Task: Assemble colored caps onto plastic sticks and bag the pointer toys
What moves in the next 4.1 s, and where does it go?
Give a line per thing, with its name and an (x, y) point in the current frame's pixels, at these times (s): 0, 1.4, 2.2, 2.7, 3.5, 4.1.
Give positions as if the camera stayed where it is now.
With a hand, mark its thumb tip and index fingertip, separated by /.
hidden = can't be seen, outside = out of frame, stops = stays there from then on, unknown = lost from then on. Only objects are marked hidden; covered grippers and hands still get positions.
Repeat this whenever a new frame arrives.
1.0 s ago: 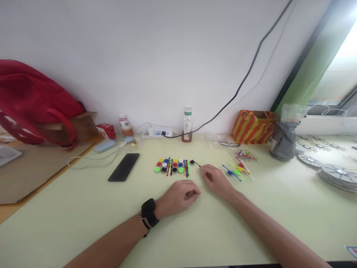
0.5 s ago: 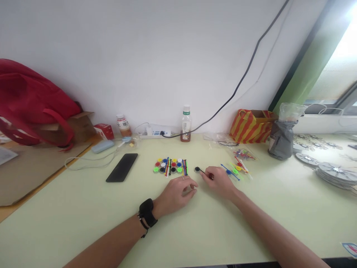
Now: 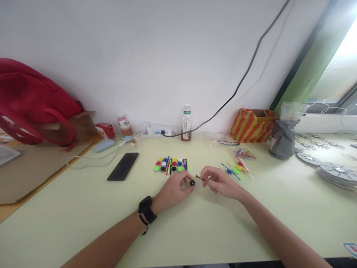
black arrow stick: (201, 179) (192, 182) (192, 182) (192, 183) (198, 181) (198, 181)
right hand: (208, 185)/(202, 182) (199, 183)/(200, 187) (201, 178)/(200, 178) (200, 179)/(199, 179) (206, 175)/(200, 167) (199, 181)/(199, 180)

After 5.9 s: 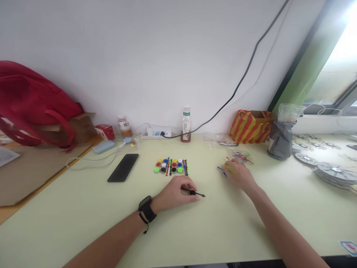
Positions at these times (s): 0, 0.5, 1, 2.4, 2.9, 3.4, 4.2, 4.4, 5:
blue pointer toy: (224, 172) (200, 193) (205, 193) stops
green pointer toy: (234, 171) (234, 171) (226, 179) (209, 188) stops
red pointer toy: hidden (195, 184) hidden hidden (187, 187) stops
clear plastic bag: hidden hidden hidden hidden (212, 145) (209, 145) (192, 131) (188, 134) (186, 151)
left hand: (201, 200)/(197, 196) (200, 200)/(200, 175) (203, 205)/(204, 189) (202, 222)/(214, 209) unknown
right hand: (224, 167)/(225, 167) (200, 186)/(197, 184) (225, 169)/(227, 171) (214, 166)/(212, 163) (206, 157)/(207, 152) (202, 157)/(204, 154) (202, 136)/(200, 138) (194, 140)/(191, 140) (196, 151)/(196, 154)

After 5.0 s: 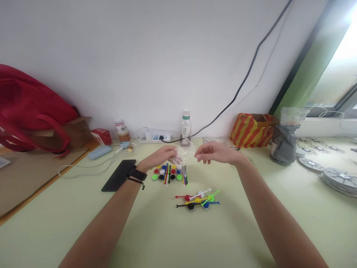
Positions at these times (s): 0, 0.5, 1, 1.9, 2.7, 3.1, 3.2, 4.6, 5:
red pointer toy: (187, 198) (187, 198) (187, 198) (187, 198) (187, 198) (187, 198) (187, 198) (188, 169) (196, 151)
clear plastic bag: (186, 158) (188, 155) (188, 145) (188, 149) (190, 152) (190, 153) (190, 154) (179, 158) (183, 156)
left hand: (179, 155)/(179, 159) (180, 154)/(180, 157) (182, 155)/(181, 159) (184, 156)/(187, 151) (185, 141)/(182, 128) (198, 174)/(203, 143) (193, 168)/(199, 143) (177, 164)/(181, 149) (184, 167)/(187, 145)
right hand: (196, 159)/(197, 161) (196, 149)/(195, 144) (201, 140)/(201, 143) (212, 148)/(191, 147) (208, 133)/(186, 146) (201, 131)/(184, 153) (196, 134)/(184, 154) (187, 169)/(186, 170) (199, 149)/(201, 148)

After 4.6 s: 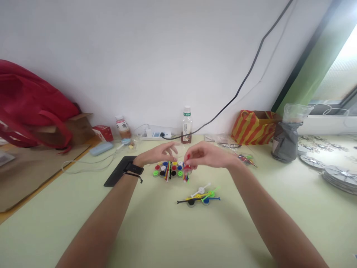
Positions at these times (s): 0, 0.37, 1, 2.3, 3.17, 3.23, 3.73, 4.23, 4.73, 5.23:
red pointer toy: (188, 165) (196, 147) (192, 148) (174, 161) (179, 161) (179, 161) hidden hidden hidden (179, 160)
white pointer toy: (201, 191) (201, 191) (201, 191) (201, 191) (211, 141) (206, 141) (198, 148) (188, 157) (182, 161) (178, 150)
clear plastic bag: (180, 155) (183, 152) (184, 154) (182, 158) (185, 157) (186, 157) (187, 157) (186, 157) (184, 159) (180, 148)
left hand: (178, 160)/(181, 146) (184, 164)/(187, 142) (186, 164)/(188, 141) (180, 164)/(187, 154) (184, 162)/(192, 156) (185, 163)/(192, 157) (188, 163)/(196, 157) unknown
right hand: (187, 165)/(186, 166) (200, 146)/(202, 145) (193, 146)/(194, 145) (206, 189)/(202, 185) (215, 141)/(214, 140) (213, 141)/(212, 140) (198, 143)/(202, 148) (191, 151)/(200, 152) (197, 154)/(195, 152) (203, 152)/(202, 153)

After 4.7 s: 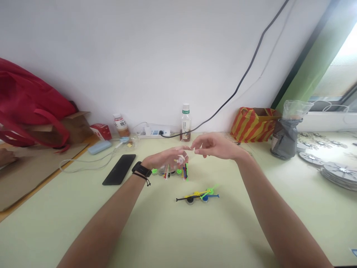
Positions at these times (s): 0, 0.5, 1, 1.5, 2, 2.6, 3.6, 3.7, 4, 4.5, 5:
black arrow stick: (190, 198) (190, 198) (191, 197) (206, 133) (201, 132) (197, 153) (188, 152) (188, 152) hidden hidden hidden
black round cap: (190, 199) (190, 199) (191, 199) (206, 135) (201, 133) (197, 154) hidden hidden hidden hidden hidden
blue pointer toy: (205, 198) (205, 198) (205, 198) (205, 198) (205, 198) (205, 198) (204, 193) (202, 188) (203, 169) (209, 136) (203, 140)
green pointer toy: (210, 191) (210, 191) (210, 191) (210, 191) (210, 191) (210, 191) (209, 192) (202, 189) (197, 172) (207, 136) (202, 157)
yellow pointer toy: (197, 194) (197, 194) (199, 171) (202, 142) (203, 139) (199, 159) (192, 157) (192, 158) (194, 159) (198, 162) (200, 162)
white pointer toy: (181, 159) (177, 148) (177, 144) (182, 150) (186, 150) (186, 151) (182, 150) (181, 150) (180, 152) (189, 157) (190, 158)
clear plastic bag: (182, 157) (179, 146) (180, 145) (186, 147) (191, 147) (191, 149) (188, 148) (187, 148) (186, 150) (195, 154) (196, 155)
left hand: (184, 150)/(194, 151) (180, 142)/(185, 149) (184, 149)/(184, 147) (190, 157)/(189, 151) (195, 160)/(193, 153) (195, 158)/(192, 151) (193, 157)/(192, 145) (192, 158)/(192, 145) (193, 160)/(194, 151) (200, 167)/(201, 155) (202, 168)/(203, 156)
right hand: (195, 152)/(194, 150) (201, 150)/(201, 151) (187, 201)/(187, 200) (205, 128)/(205, 128) (203, 128)/(206, 129) (203, 134)/(204, 137) (202, 191)/(200, 189) (199, 187)/(198, 185) (202, 165)/(200, 164) (209, 132)/(211, 130) (206, 135)/(206, 133)

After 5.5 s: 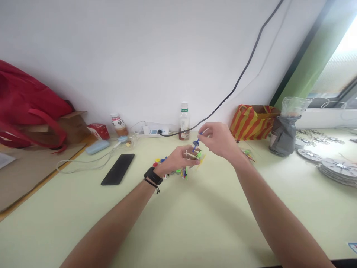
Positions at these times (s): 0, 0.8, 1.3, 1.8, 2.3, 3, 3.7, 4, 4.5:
black arrow stick: hidden (201, 161) (194, 177) hidden hidden hidden hidden hidden hidden
black round cap: hidden (201, 161) (194, 177) hidden hidden hidden hidden hidden hidden
blue pointer toy: (196, 144) (193, 151) (188, 169) (190, 183) (187, 184) (193, 186) (189, 184) (191, 182) (190, 189)
green pointer toy: (199, 156) (204, 152) (193, 169) (195, 183) (192, 185) (198, 187) (193, 186) (196, 182) (195, 189)
yellow pointer toy: (201, 160) (208, 161) (201, 177) (203, 188) (199, 191) (206, 191) (200, 192) (203, 186) (202, 192)
red pointer toy: hidden (197, 165) (195, 174) (192, 184) (189, 195) (196, 198) (188, 195) (192, 192) (191, 199)
white pointer toy: (190, 156) (194, 159) (191, 169) (188, 180) (184, 193) (191, 195) (184, 192) (187, 189) (186, 196)
clear plastic bag: (195, 153) (199, 156) (194, 171) (195, 179) (192, 184) (198, 187) (190, 183) (194, 179) (193, 187)
left hand: (202, 163)/(201, 153) (198, 178)/(198, 156) (203, 187)/(198, 170) (204, 191)/(203, 171) (193, 173)/(193, 172) (193, 174)/(192, 172) (187, 165)/(187, 166) (194, 175)/(190, 165) (187, 166)/(186, 163)
right hand: (200, 137)/(200, 138) (211, 152)/(207, 155) (207, 169)/(204, 166) (199, 181)/(197, 174) (198, 176)/(199, 173) (196, 176)/(198, 159) (197, 178)/(196, 169) (199, 169)/(201, 166) (201, 168)/(201, 167)

